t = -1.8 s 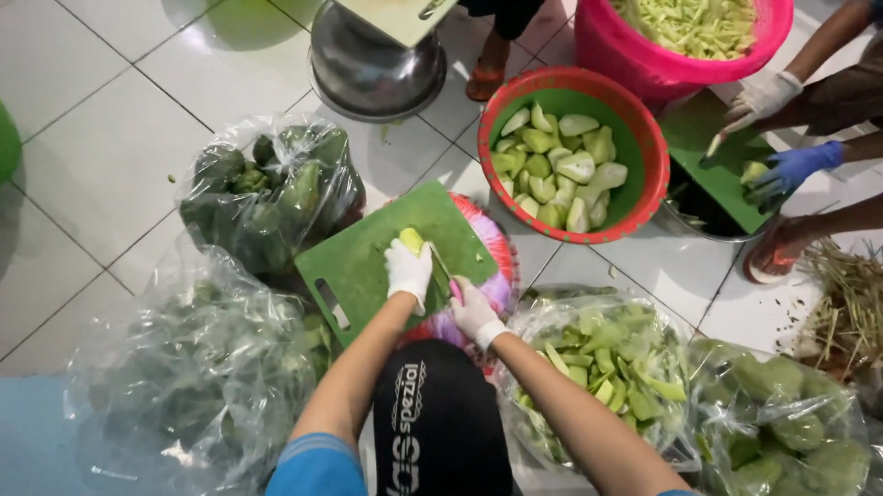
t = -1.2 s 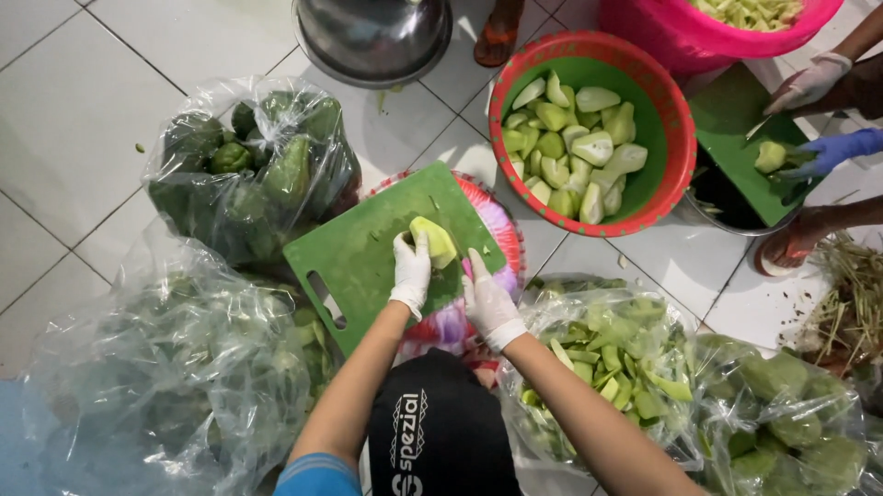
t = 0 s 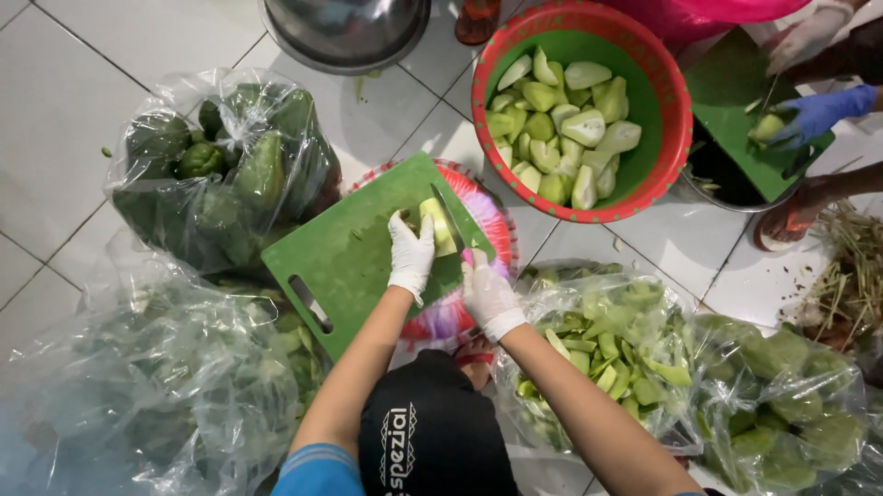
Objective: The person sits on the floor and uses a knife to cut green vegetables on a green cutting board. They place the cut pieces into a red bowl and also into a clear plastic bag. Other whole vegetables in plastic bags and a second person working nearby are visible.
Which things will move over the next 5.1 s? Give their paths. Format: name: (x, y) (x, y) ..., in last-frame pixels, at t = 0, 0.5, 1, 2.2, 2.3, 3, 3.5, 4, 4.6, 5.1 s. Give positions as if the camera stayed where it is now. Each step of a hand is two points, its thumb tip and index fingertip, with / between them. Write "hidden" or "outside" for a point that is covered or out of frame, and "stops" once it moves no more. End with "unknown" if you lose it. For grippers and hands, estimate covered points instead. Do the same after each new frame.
pink-handled knife: (457, 234) (452, 230) (457, 259) (626, 380) (674, 418) outside (709, 491) (696, 473) (702, 466) (677, 446)
peeled chayote, larger half: (436, 227) (436, 227) (436, 230) (453, 232) (534, 270) (686, 377) (671, 363) (687, 378) (690, 380) (698, 390)
peeled chayote, smaller half: hidden hidden (451, 229) (478, 232) stops
left hand: (428, 214)/(405, 209) (438, 213)/(423, 215) (436, 220)/(423, 219) (463, 223)/(448, 199) (560, 249)/(545, 223) (715, 367)/(699, 348) (694, 359)/(678, 331) (719, 369)/(711, 342) (707, 361)/(712, 349) (707, 363)/(713, 358)
right hand: (460, 266)/(465, 254) (453, 268)/(465, 267) (448, 276)/(461, 267) (622, 406)/(630, 390) (683, 432)/(674, 426) outside outside/(701, 488) outside/(697, 480) outside outside/(672, 461)

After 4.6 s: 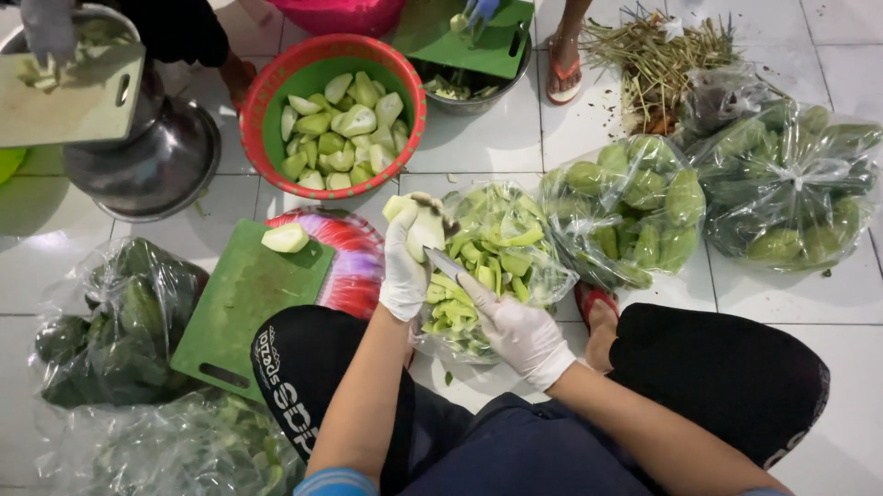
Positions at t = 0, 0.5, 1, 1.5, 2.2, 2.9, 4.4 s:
peeled chayote, larger half: (419, 227) (418, 229) (414, 232) (416, 230) (415, 232) (422, 240) (432, 244)
left hand: (415, 208)/(416, 198) (403, 209)/(408, 203) (404, 210)/(410, 209) (407, 206)/(414, 204) (406, 215)/(415, 213) (411, 215)/(425, 221) (424, 223)/(433, 208)
right hand: (477, 314)/(469, 300) (475, 313)/(460, 287) (473, 315)/(459, 283) (479, 316)/(466, 294) (466, 315)/(455, 283) (477, 308)/(467, 285) (486, 317)/(482, 296)

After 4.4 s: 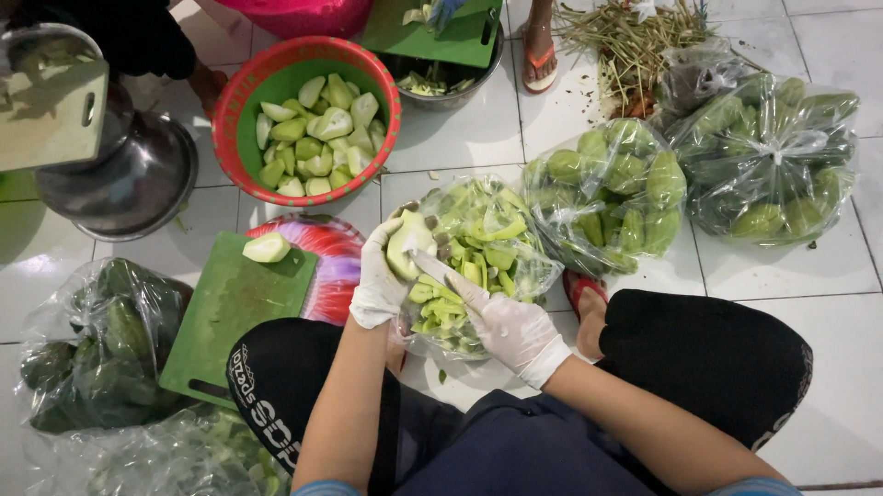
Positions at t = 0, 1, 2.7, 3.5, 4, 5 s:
pink-handled knife: (444, 276) (447, 270) (497, 270) (483, 274) (485, 250) (447, 283)
peeled chayote, larger half: (410, 245) (409, 237) (290, 183) hidden hidden hidden
peeled chayote, smaller half: (266, 248) (266, 248) (266, 248) (268, 241) (417, 235) (394, 246)
left hand: (400, 224)/(409, 208) (402, 224)/(422, 202) (272, 155)/(268, 167) (285, 259)/(275, 240) (425, 239)/(423, 206) (381, 220)/(395, 221)
right hand: (467, 315)/(462, 294) (470, 305)/(454, 271) (491, 245)/(491, 282) (475, 262)/(486, 292) (451, 263)/(466, 248) (468, 303)/(453, 280)

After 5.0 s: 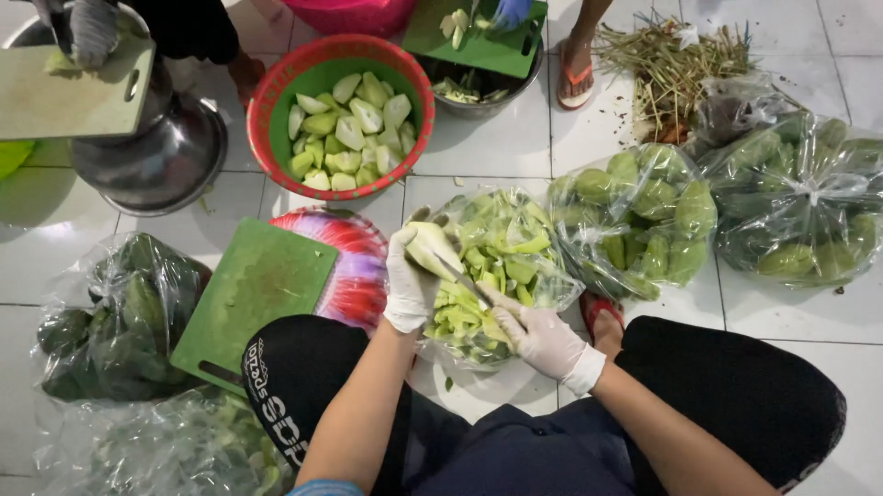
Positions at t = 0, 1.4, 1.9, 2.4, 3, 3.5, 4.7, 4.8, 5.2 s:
pink-handled knife: (476, 291) (460, 283) (460, 274) (459, 277) (474, 291) (493, 279) (581, 240) (609, 245) (628, 246)
peeled chayote, smaller half: (433, 249) (434, 254) (427, 245) (444, 276) (456, 282) (465, 281) (330, 138) (326, 101) (326, 101)
left hand: (417, 221)/(429, 224) (425, 235)/(427, 223) (431, 231)/(429, 224) (447, 241)/(446, 252) (444, 239)/(464, 247) (483, 290)/(477, 260) (395, 151)/(370, 149) (461, 193)/(446, 180) (523, 258)/(523, 250)
right hand: (497, 314)/(482, 289) (469, 315)/(468, 295) (481, 313)/(470, 277) (479, 323)/(476, 290) (477, 303)/(484, 270) (491, 291)/(482, 265) (590, 239)/(588, 231) (592, 239)/(603, 220) (609, 238)/(628, 216)

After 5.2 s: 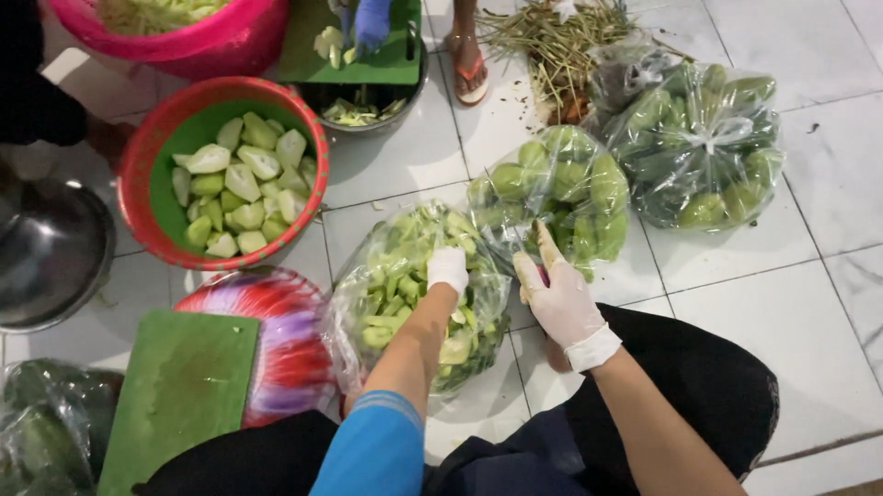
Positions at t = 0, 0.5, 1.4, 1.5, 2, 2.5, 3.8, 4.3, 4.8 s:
pink-handled knife: (538, 262) (664, 207) (556, 203) (554, 204) (613, 188) hidden (589, 255) (571, 266) (426, 319)
unpeeled green chayote: (608, 183) (608, 183) (608, 183) (608, 183) (616, 173) (625, 203) (547, 271) (533, 278) (425, 340)
left hand: (461, 268)/(460, 258) (433, 272)/(429, 273) (449, 281)/(445, 274) (440, 294)/(434, 290) (437, 324)/(418, 303) (432, 255)/(434, 234) (408, 295)/(396, 285) (458, 352)/(455, 348) (408, 308)/(415, 298)
right hand: (516, 261)/(533, 228) (639, 225)/(645, 177) (568, 218)/(565, 211) (573, 219)/(564, 218) (592, 185)/(636, 148) (610, 218)/(637, 192) (561, 268)/(566, 300) (534, 282)/(541, 283) (404, 366)/(421, 293)

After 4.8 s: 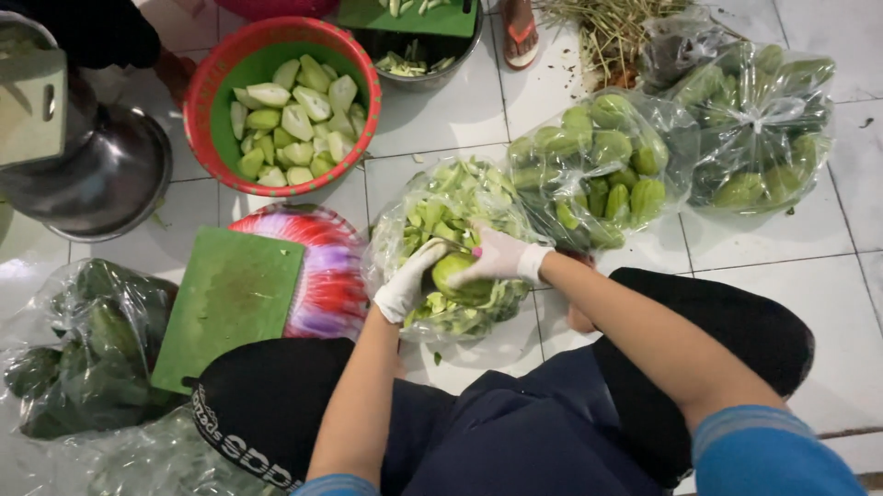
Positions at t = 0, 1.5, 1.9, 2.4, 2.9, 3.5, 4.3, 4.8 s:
pink-handled knife: (466, 249) (456, 268) (454, 287) (456, 284) (450, 280) (465, 267) (465, 241) (464, 274)
unpeeled green chayote: (459, 276) (427, 259) (428, 264) (429, 268) (431, 269) (433, 276) (433, 251) (434, 271)
left hand: (448, 242)/(453, 238) (456, 286)/(429, 265) (445, 291)/(421, 269) (443, 292)/(420, 270) (440, 286)/(424, 270) (442, 290)/(418, 261) (452, 275)/(417, 236) (440, 299)/(417, 272)
right hand: (443, 286)/(462, 228) (473, 292)/(478, 286) (477, 301)/(478, 299) (475, 297)/(476, 301) (461, 291)/(469, 291) (471, 274)/(487, 285) (478, 261)/(492, 265) (470, 290)/(484, 294)

